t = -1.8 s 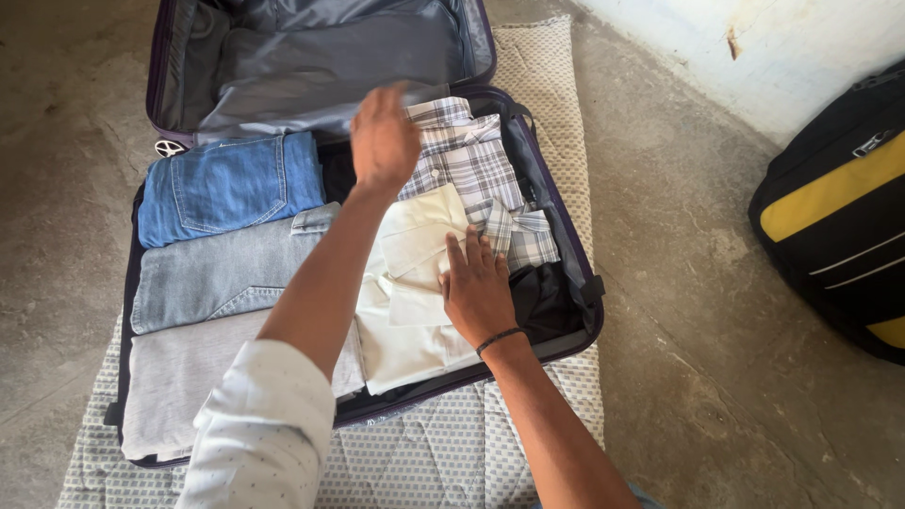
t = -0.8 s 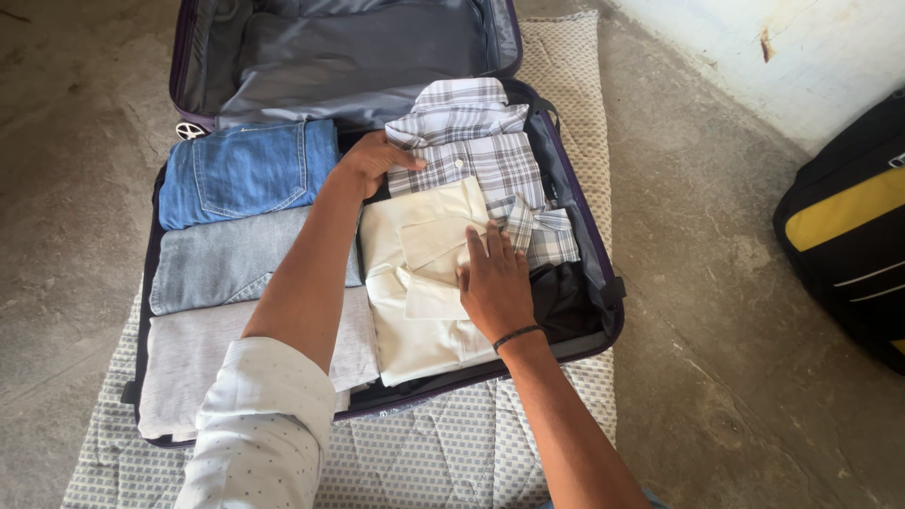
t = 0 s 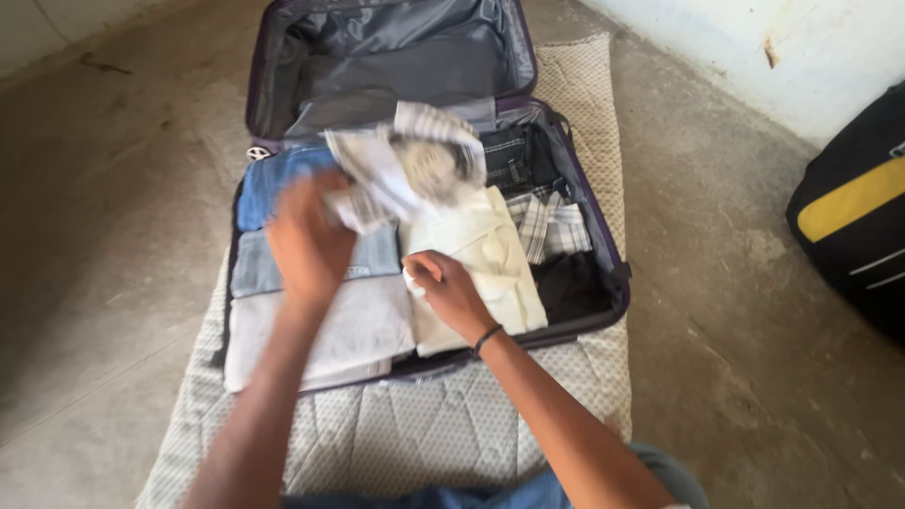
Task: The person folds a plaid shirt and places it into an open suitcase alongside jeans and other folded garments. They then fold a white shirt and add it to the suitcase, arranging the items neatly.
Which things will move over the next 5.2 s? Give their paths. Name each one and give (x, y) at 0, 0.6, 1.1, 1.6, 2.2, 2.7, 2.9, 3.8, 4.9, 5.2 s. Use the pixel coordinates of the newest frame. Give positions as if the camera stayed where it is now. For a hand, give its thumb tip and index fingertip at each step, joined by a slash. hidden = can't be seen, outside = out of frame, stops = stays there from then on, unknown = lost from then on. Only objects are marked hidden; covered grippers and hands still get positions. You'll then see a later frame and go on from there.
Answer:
white and gray plaid shirt: (406, 167) (420, 302) (426, 304) (419, 297) (311, 339) (311, 359) (310, 356) (364, 331) (394, 319) (392, 323)
left hand: (335, 220)/(338, 189) (333, 341)/(321, 324) (362, 323)/(339, 313) (431, 361)/(431, 312) (212, 388)/(213, 378) (382, 333)/(348, 321) (413, 334)/(377, 311) (457, 286)/(464, 293) (523, 260)/(529, 277) (521, 254)/(528, 265)
right hand: (417, 267)/(411, 261) (447, 290)/(405, 288) (442, 265)/(417, 266) (437, 267)/(419, 266) (412, 287)/(409, 280) (432, 290)/(440, 288) (467, 260)/(472, 270) (526, 240)/(527, 255) (586, 218)/(571, 240) (573, 242)/(565, 243)

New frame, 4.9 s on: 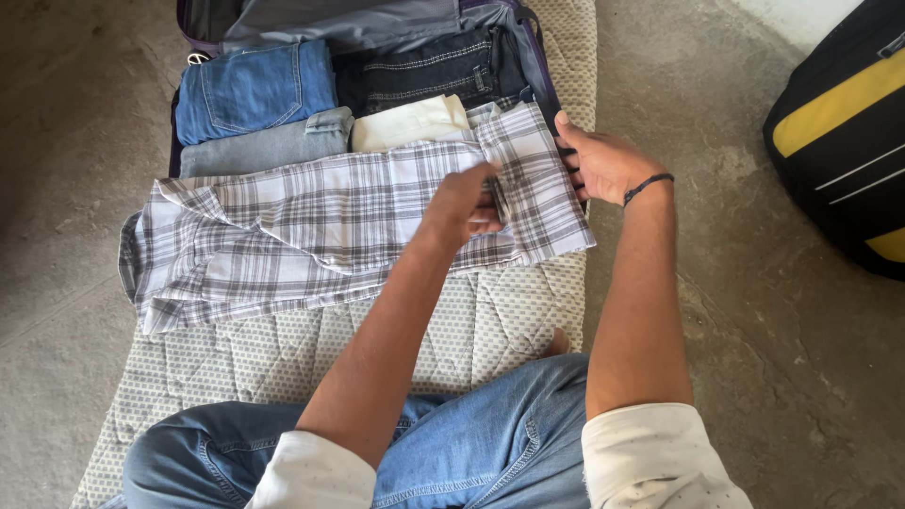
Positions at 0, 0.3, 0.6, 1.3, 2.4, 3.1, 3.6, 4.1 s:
white and gray plaid shirt: (361, 223) (358, 228) (360, 228) (361, 225) (363, 229) (389, 217) (387, 225) (386, 218)
left hand: (493, 164)/(502, 184) (492, 156)/(500, 171) (494, 165)/(502, 176) (491, 133)/(509, 154) (508, 105)/(531, 113) (541, 205)/(531, 164) (540, 210)/(532, 188) (565, 224)/(536, 160)
right hand: (560, 115)/(547, 146) (547, 144)/(540, 148) (552, 155)/(544, 149) (561, 147)/(545, 146) (558, 103)/(519, 131) (597, 100)/(550, 113) (587, 99)/(544, 113) (586, 103)/(546, 116)

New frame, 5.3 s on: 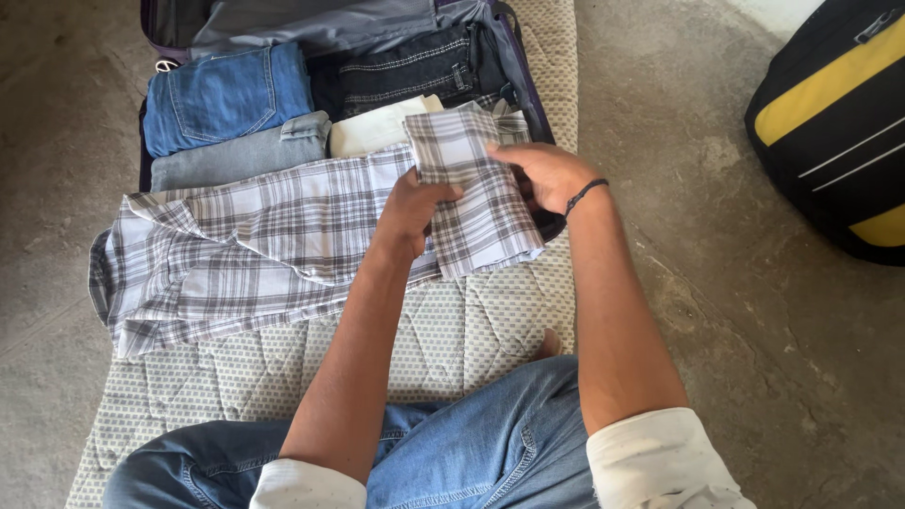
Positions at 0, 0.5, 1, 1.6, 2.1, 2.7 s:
left hand: (460, 186)/(459, 168) (445, 193)/(399, 160) (443, 199)/(400, 159) (437, 198)/(399, 156) (494, 194)/(460, 158) (507, 220)/(471, 182)
right hand: (494, 145)/(489, 159) (488, 166)/(492, 166) (491, 173)/(487, 171) (492, 184)/(488, 172) (488, 171)/(483, 168) (490, 122)/(498, 129)

